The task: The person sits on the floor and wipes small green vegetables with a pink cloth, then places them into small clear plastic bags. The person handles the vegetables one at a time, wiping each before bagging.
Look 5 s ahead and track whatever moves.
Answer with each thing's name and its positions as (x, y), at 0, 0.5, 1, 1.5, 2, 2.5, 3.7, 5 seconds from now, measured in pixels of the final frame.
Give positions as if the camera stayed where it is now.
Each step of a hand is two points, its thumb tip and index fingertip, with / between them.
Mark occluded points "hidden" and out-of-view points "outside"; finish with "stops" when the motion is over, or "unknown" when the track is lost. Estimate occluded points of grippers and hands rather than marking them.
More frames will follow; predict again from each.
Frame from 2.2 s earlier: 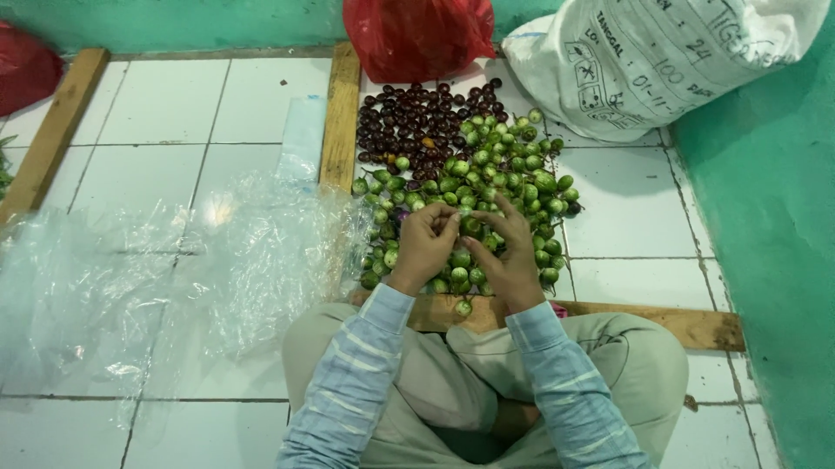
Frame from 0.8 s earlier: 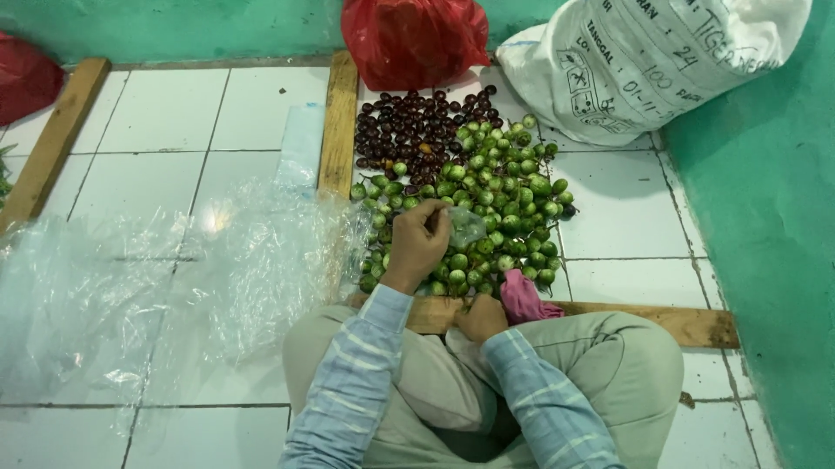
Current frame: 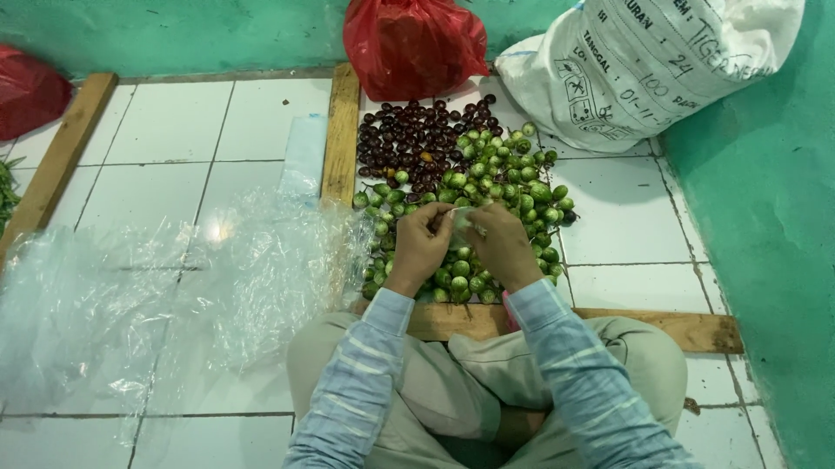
small clear plastic bag: (461, 231) (444, 249) (473, 258) (497, 243) (489, 274) (486, 263) (515, 248) (496, 288)
left hand: (449, 211)/(458, 210) (430, 198)/(439, 190) (436, 221)/(448, 193) (490, 249)/(511, 242) (510, 244)/(515, 213) (475, 227)/(510, 237) (518, 249)/(526, 246) (486, 275)/(490, 266)
right hand: (466, 226)/(467, 218) (467, 233)/(472, 238) (468, 233)/(488, 246) (503, 204)/(525, 229) (504, 260)/(503, 255) (500, 248)/(500, 248) (540, 265)/(520, 276) (491, 281)/(502, 258)

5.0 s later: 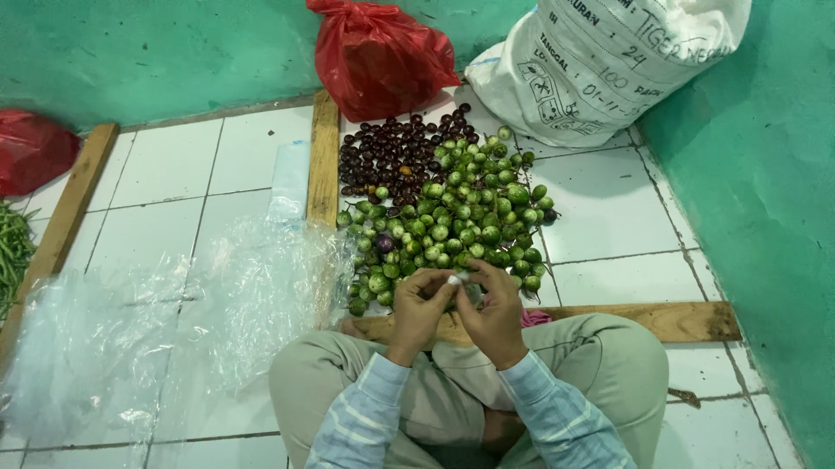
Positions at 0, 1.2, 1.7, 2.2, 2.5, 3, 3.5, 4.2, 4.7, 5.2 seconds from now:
small clear plastic bag: (465, 292) (463, 295) (587, 250) (680, 257) (696, 252) (677, 249) (748, 218) (433, 284) (524, 233) (440, 308)
left hand: (455, 280)/(458, 271) (435, 270)/(425, 274) (578, 208)/(579, 215) (655, 256)/(639, 244) (664, 263)/(654, 250) (638, 263)/(637, 257) (686, 228)/(672, 240) (422, 282)/(418, 288) (464, 280)/(477, 269) (417, 294)/(429, 284)
right hand: (459, 286)/(467, 262) (466, 303)/(464, 262) (577, 264)/(582, 264) (654, 268)/(655, 272) (675, 264)/(667, 272) (688, 245)/(699, 239) (724, 216)/(714, 211) (440, 269)/(438, 286) (456, 271)/(448, 262) (425, 285)/(420, 288)

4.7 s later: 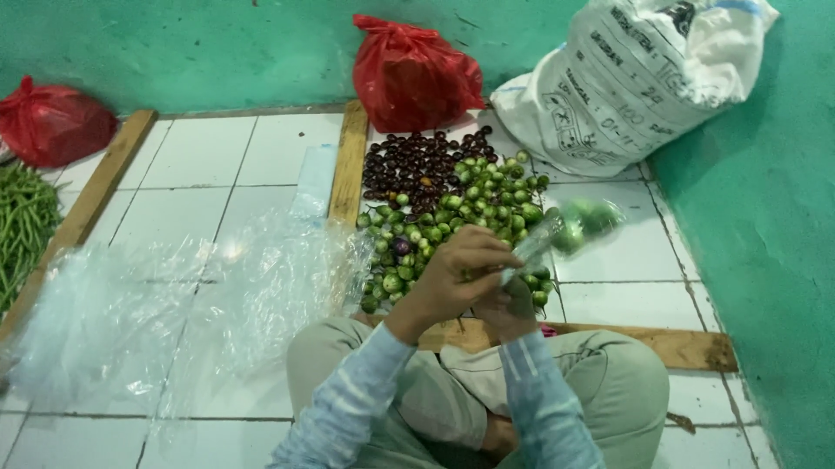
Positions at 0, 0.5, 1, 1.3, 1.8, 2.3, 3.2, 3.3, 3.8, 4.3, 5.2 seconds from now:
small clear plastic bag: (571, 228) (478, 295) (480, 281) (495, 281) (496, 285) (506, 285) (670, 305) (677, 303) (696, 288) (686, 295) (686, 295)
pink cloth: (547, 332) (547, 332) (547, 332) (547, 332) (547, 332) (547, 332) (547, 332) (547, 332) (547, 332) (547, 332) (506, 288)
left hand: (505, 270)/(520, 261) (453, 285)/(466, 277) (476, 277)/(475, 271) (483, 277)/(485, 272) (484, 273)/(480, 263) (493, 274)/(496, 281) (675, 290)/(646, 278) (670, 298)/(653, 277) (665, 294)/(669, 281) (550, 254)/(554, 244) (486, 274)/(493, 275)
right hand: (488, 270)/(481, 261) (460, 278)/(455, 281) (474, 287)/(493, 243) (496, 273)/(518, 238) (496, 275)/(494, 276) (514, 273)/(511, 273) (673, 301)/(669, 300) (684, 306)/(678, 305) (683, 296)/(718, 289) (547, 261)/(564, 244) (482, 302)/(502, 275)

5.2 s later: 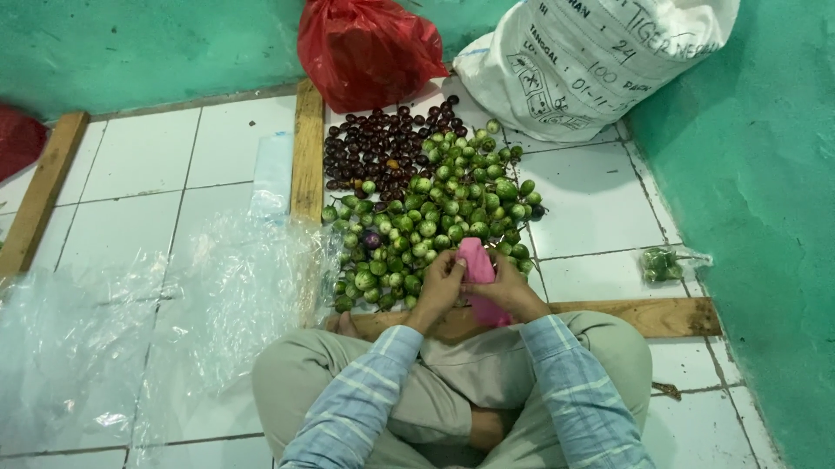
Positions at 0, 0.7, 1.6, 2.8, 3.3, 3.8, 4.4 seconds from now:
pink cloth: (480, 275) (475, 239) (523, 233) (496, 206) (470, 213) (458, 208) (467, 208)
small round green eggplant: hidden hidden (415, 217) (450, 208) (452, 229) (449, 229) (445, 230)
left hand: (460, 260)/(467, 259) (462, 244)/(466, 240) (432, 241)/(428, 220) (445, 216)/(442, 201) (460, 227)/(460, 219) (448, 213)/(461, 213) (441, 219)/(453, 217)
right hand: (456, 292)/(477, 259) (466, 238)/(470, 243) (528, 223)/(529, 224) (510, 198)/(485, 193) (471, 228)/(463, 222) (448, 217)/(447, 215) (476, 196)/(447, 207)

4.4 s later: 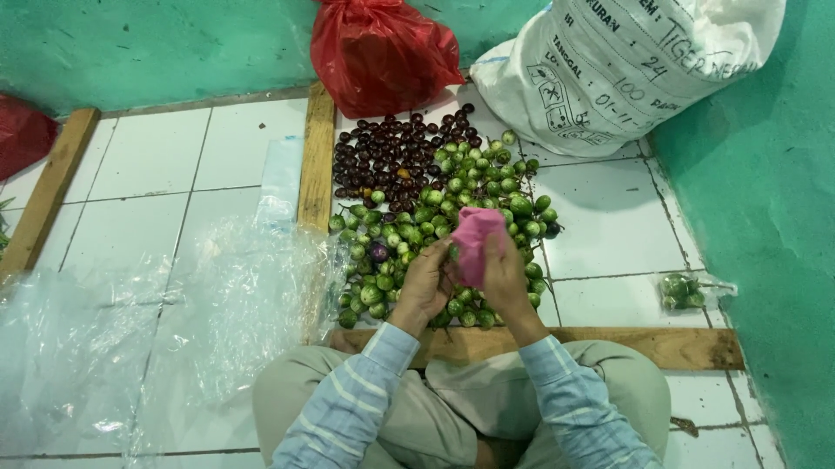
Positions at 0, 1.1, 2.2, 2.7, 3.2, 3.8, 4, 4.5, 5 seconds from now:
pink cloth: (478, 242) (487, 250) (515, 247) (523, 247) (524, 247) (505, 252) (471, 257) (470, 260) (483, 258)
small round green eggplant: (453, 251) (469, 256) (418, 323) (417, 335) (416, 348) stops
left hand: (449, 239)/(462, 237) (475, 263)/(472, 245) (426, 335)/(415, 335) (423, 337)/(409, 331) (394, 291)/(370, 283) (432, 262)/(432, 248) (447, 274)/(448, 224) (455, 276)/(460, 224) (438, 241)/(437, 228)
right hand: (487, 224)/(456, 231) (488, 235)/(470, 241) (521, 230)/(511, 239) (531, 233)/(519, 247) (535, 230)/(521, 243) (515, 229)/(494, 241) (472, 246)/(465, 252) (455, 259)/(454, 258) (516, 217)/(469, 224)

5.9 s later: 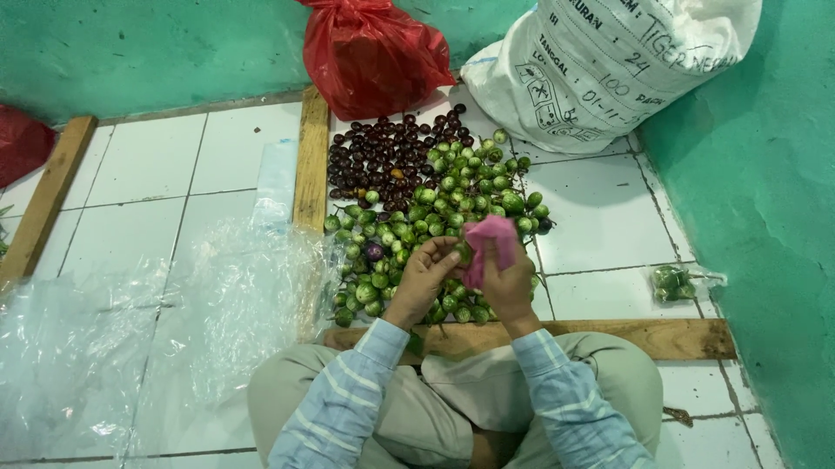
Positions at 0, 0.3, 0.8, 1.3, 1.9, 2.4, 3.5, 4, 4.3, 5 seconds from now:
pink cloth: (488, 248) (461, 252) (474, 256) (477, 257) (467, 256) (482, 255) (474, 290) (484, 266) (481, 269) (468, 269)
small round green eggplant: (462, 253) (458, 252) (453, 251) (454, 255) (453, 262) (415, 295) (438, 341) stops
small round green eggplant: hidden hidden hidden hidden hidden hidden hidden hidden (389, 238) (447, 270)
left hand: (459, 253)/(461, 241) (447, 252)/(454, 243) (445, 252)/(449, 240) (444, 252)/(447, 243) (449, 254)/(455, 257) (451, 319)/(433, 301) (393, 303)/(386, 307) (413, 264)/(397, 250) (409, 259)/(399, 247) (459, 283)/(461, 247)
right hand: (485, 231)/(470, 231) (460, 250)/(448, 257) (468, 235)/(453, 247) (471, 241)/(456, 244) (461, 250)/(460, 252) (479, 246)/(476, 256) (464, 271)/(470, 294) (489, 242)/(477, 261) (485, 243)/(470, 267) (457, 262)/(458, 272)

